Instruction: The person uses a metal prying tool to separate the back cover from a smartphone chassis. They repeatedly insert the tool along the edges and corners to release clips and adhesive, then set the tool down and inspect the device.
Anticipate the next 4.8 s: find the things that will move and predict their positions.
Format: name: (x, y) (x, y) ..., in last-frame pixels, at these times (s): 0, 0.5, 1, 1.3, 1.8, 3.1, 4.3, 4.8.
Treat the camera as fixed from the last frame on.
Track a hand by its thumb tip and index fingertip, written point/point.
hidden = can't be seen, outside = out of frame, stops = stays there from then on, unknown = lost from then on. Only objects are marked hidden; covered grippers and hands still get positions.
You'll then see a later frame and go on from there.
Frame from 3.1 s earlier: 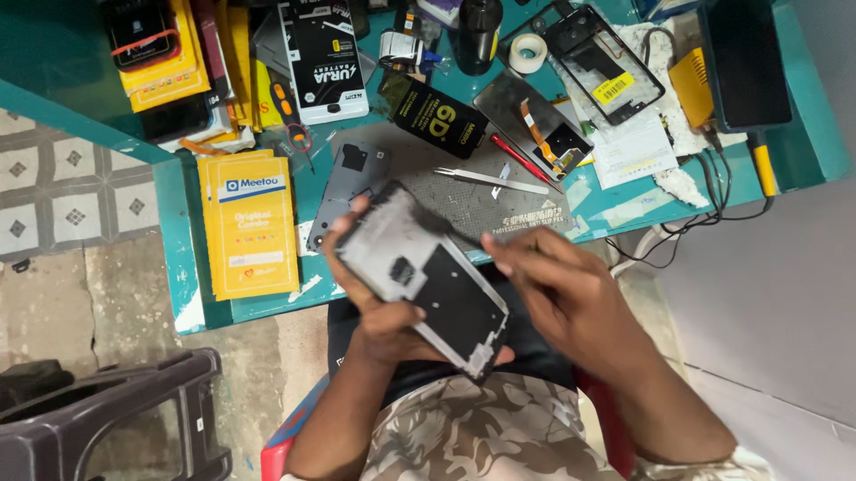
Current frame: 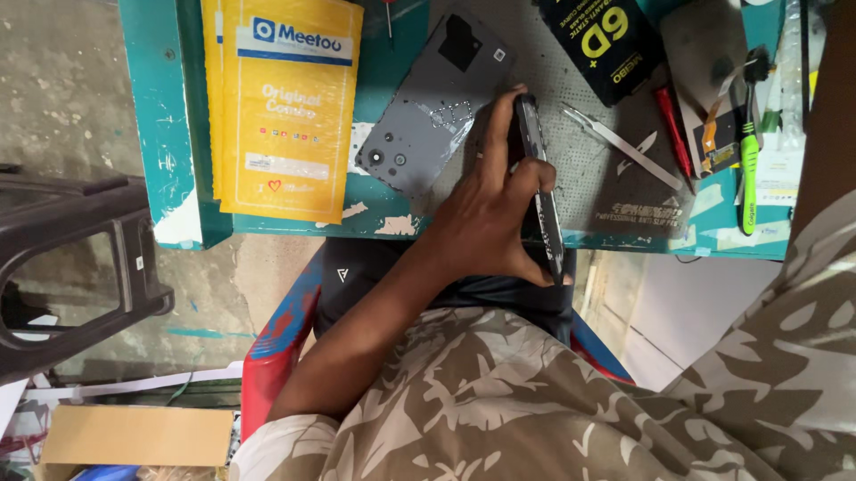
smartphone chassis: (540, 187) (539, 187) (541, 189) (541, 190) (535, 253) (529, 205) stops
metal tweezers: (623, 147) (623, 147) (623, 147) (623, 147) (617, 147) (590, 199) (590, 191) (584, 182)
left hand: (569, 274)/(540, 180) (568, 276)/(539, 178) (569, 279)/(540, 178) (567, 278)/(542, 179) (577, 357)/(522, 254) (536, 281)/(543, 147) (539, 289)/(546, 131) (537, 286)/(548, 130)

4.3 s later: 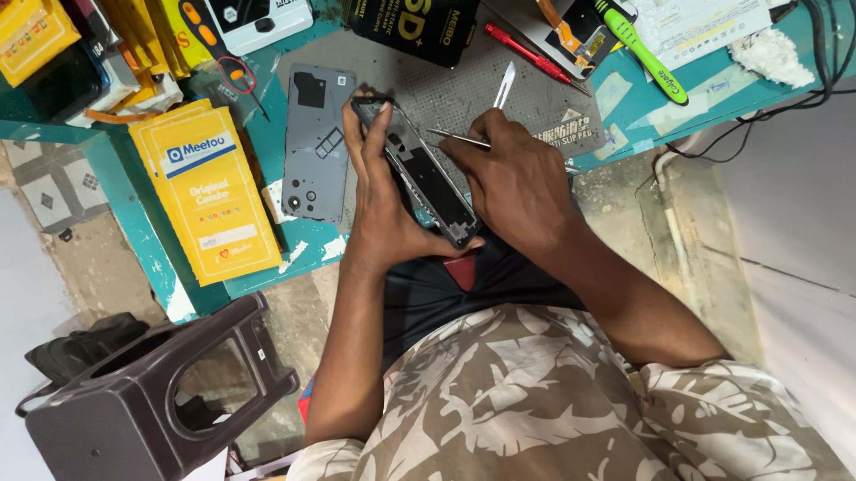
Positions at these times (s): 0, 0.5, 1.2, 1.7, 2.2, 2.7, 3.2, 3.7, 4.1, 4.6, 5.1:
smartphone chassis: (419, 171) (419, 169) (417, 169) (413, 170) (395, 179) (390, 376) (404, 396) (303, 398) (326, 373) (308, 354) (284, 378)
metal tweezers: (468, 139) (454, 134) (451, 132) (426, 103) (461, 116) (508, 162) stops
left hand: (484, 247)/(380, 109) (482, 246)/(383, 108) (478, 243)/(381, 107) (478, 244)/(383, 109) (473, 248)/(360, 134) (500, 424)/(328, 415) (518, 455)/outside (433, 403)/(255, 430) (477, 404)/(276, 433) (445, 386)/(259, 400) (444, 413)/(222, 425)
right hand: (472, 167)/(446, 141) (462, 161)/(452, 140) (456, 157)/(437, 135) (434, 130)/(418, 102) (463, 144)/(444, 127) (474, 198)/(460, 183) (460, 296)/(447, 283) (527, 285)/(477, 270) (457, 300)/(454, 288) (428, 307)/(430, 309) (441, 307)/(451, 317)

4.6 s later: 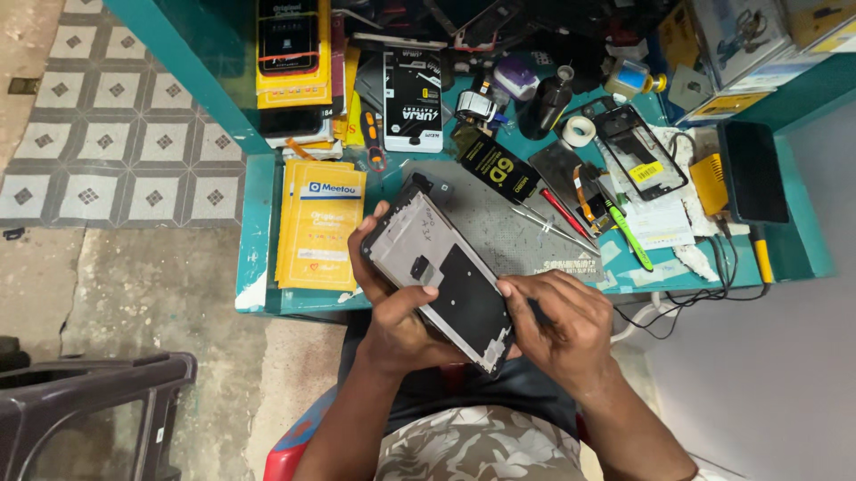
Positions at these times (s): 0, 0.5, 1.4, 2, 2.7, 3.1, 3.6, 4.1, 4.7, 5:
smartphone chassis: (439, 281) (435, 280) (421, 272) (428, 288) (441, 289) (449, 292) (425, 283) (418, 286) (439, 277) (435, 280)
left hand: (502, 339)/(421, 285) (509, 345)/(412, 281) (501, 335)/(396, 271) (509, 341)/(397, 296) (513, 342)/(425, 306) (512, 359)/(432, 282) (503, 341)/(395, 294) (505, 343)/(390, 299) (507, 337)/(423, 271) (499, 347)/(413, 257)
right hand: (506, 282)/(509, 281) (513, 285)/(522, 287) (575, 265)/(569, 293) (521, 307)/(516, 291) (508, 297)/(515, 293) (504, 316)/(516, 310) (545, 310)/(547, 316) (552, 282)/(559, 269) (504, 307)/(508, 298) (499, 314)/(508, 309)

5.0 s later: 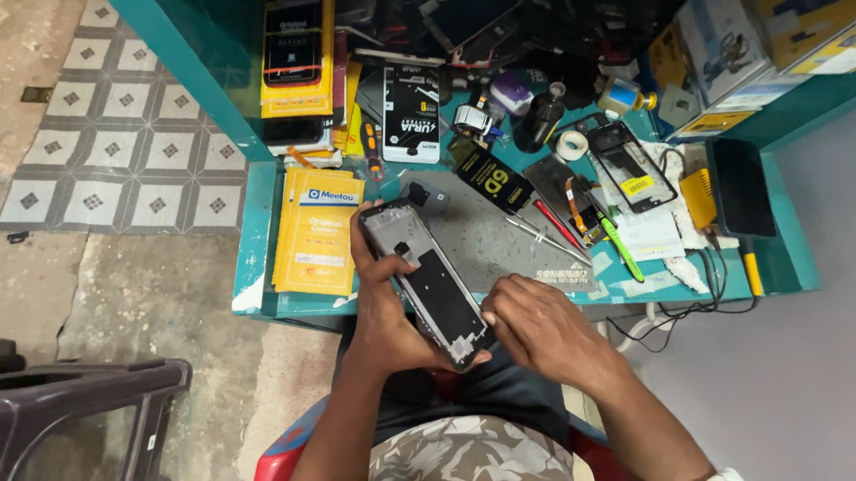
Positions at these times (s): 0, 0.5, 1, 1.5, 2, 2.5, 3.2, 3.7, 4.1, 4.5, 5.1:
smartphone chassis: (425, 283) (419, 278) (459, 251) (465, 258) stops
left hand: (488, 349)/(403, 260) (484, 343)/(397, 256) (499, 304)/(440, 228) (500, 310)/(448, 236) stops
right hand: (488, 318)/(497, 313) (518, 280)/(529, 297) (520, 238)/(527, 264) (515, 241)/(523, 265) (512, 241)/(520, 263) (514, 240)/(521, 262) (514, 242)/(522, 263) (515, 242)/(522, 263) (515, 241)/(522, 262) (515, 243)/(523, 264) (483, 264)/(490, 262)

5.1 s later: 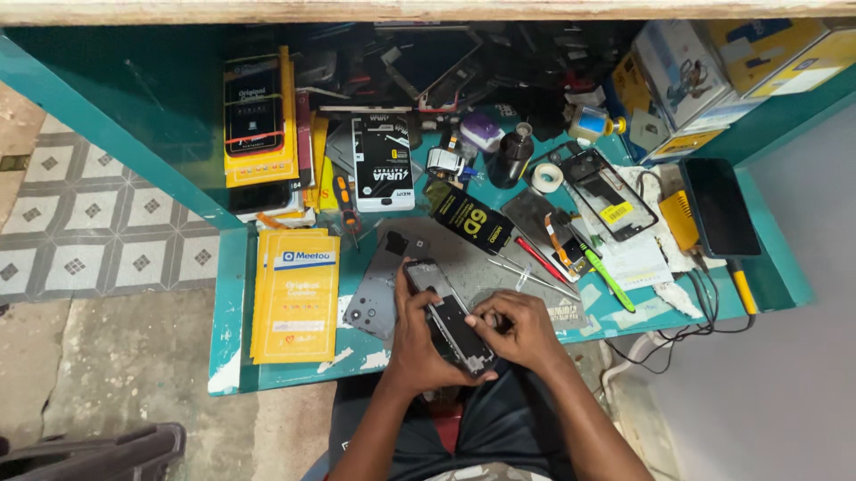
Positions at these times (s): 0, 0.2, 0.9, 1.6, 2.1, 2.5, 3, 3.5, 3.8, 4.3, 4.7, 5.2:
right hand: (472, 317)/(479, 313) (472, 314)/(478, 313) (475, 307)/(491, 316) stops

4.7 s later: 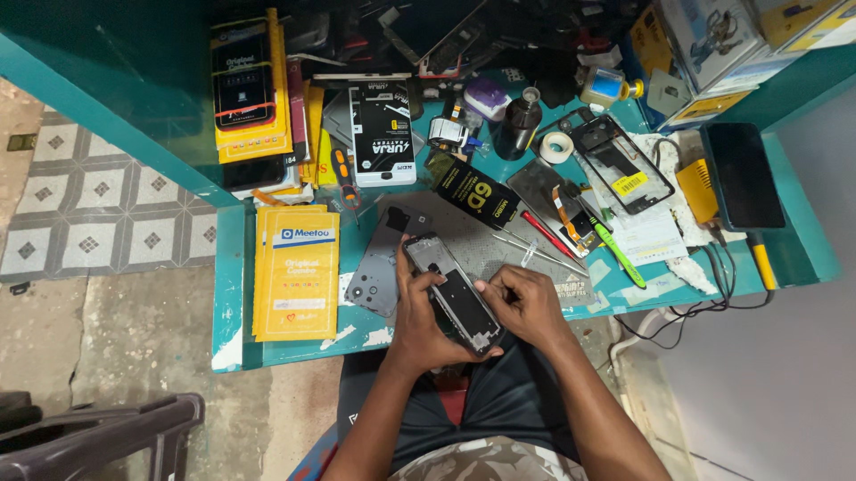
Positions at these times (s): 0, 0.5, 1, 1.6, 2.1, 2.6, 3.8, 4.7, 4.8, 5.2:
smartphone chassis: (455, 294) (453, 295) (453, 297) (455, 290) (455, 290) (454, 287) (442, 287) (432, 277) (436, 278) (427, 273)
left hand: (498, 353)/(438, 275) (499, 354)/(438, 272) (499, 356)/(437, 274) (499, 350)/(439, 267) (498, 349)/(437, 268) (497, 346)/(440, 268) (486, 344)/(423, 265) (505, 353)/(404, 273) stops

